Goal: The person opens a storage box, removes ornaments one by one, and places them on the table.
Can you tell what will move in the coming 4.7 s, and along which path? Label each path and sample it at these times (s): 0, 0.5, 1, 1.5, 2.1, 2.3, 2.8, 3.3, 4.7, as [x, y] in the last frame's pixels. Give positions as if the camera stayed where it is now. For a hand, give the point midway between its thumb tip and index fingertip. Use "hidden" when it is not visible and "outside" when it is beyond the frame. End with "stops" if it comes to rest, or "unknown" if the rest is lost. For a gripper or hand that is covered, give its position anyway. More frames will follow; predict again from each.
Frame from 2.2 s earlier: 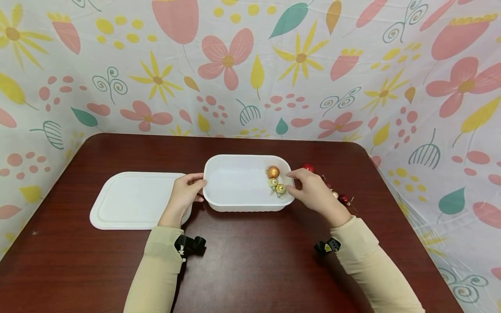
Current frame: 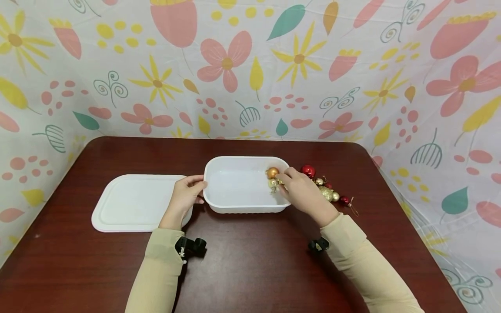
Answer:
small shiny gold ball ornament: [280, 183] [290, 177] [309, 177] [332, 179] [340, 185] [339, 186] [338, 188] [336, 182] [332, 175]
right hand: [285, 181] [296, 177] [315, 178] [339, 180] [349, 182] [349, 184] [349, 185] [346, 180] [297, 177]

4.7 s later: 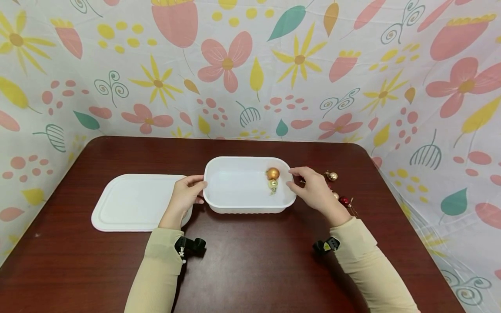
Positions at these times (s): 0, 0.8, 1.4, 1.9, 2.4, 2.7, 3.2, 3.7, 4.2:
small shiny gold ball ornament: [273, 184] [273, 184] [270, 186] [271, 184] [277, 180] [285, 181] [300, 181] [324, 180] [338, 182]
right hand: [297, 177] [279, 184] [279, 185] [278, 186] [281, 181] [289, 181] [308, 181] [332, 181] [347, 181]

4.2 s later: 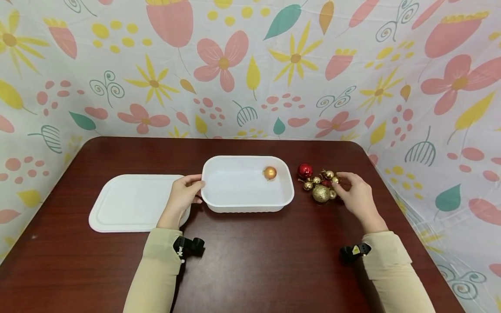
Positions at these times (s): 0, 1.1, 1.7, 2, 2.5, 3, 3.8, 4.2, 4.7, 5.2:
small shiny gold ball ornament: [335, 180] [332, 186] hidden hidden hidden hidden [335, 191] stops
right hand: [344, 179] [342, 183] [340, 177] [333, 172] [316, 170] [299, 172] [276, 175] [273, 177] stops

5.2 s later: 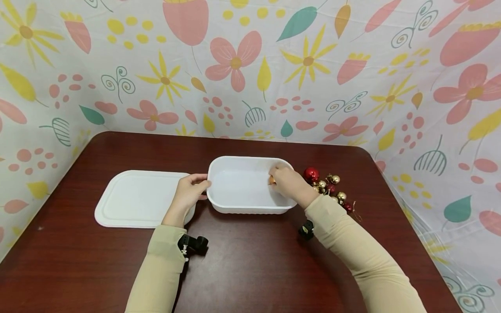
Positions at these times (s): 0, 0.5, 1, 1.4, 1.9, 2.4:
orange-gold ball ornament: [272, 179] [275, 179] [287, 177] [303, 177] [329, 177] [340, 178]
right hand: [280, 181] [280, 180] [293, 178] [311, 177] [337, 176] [349, 177]

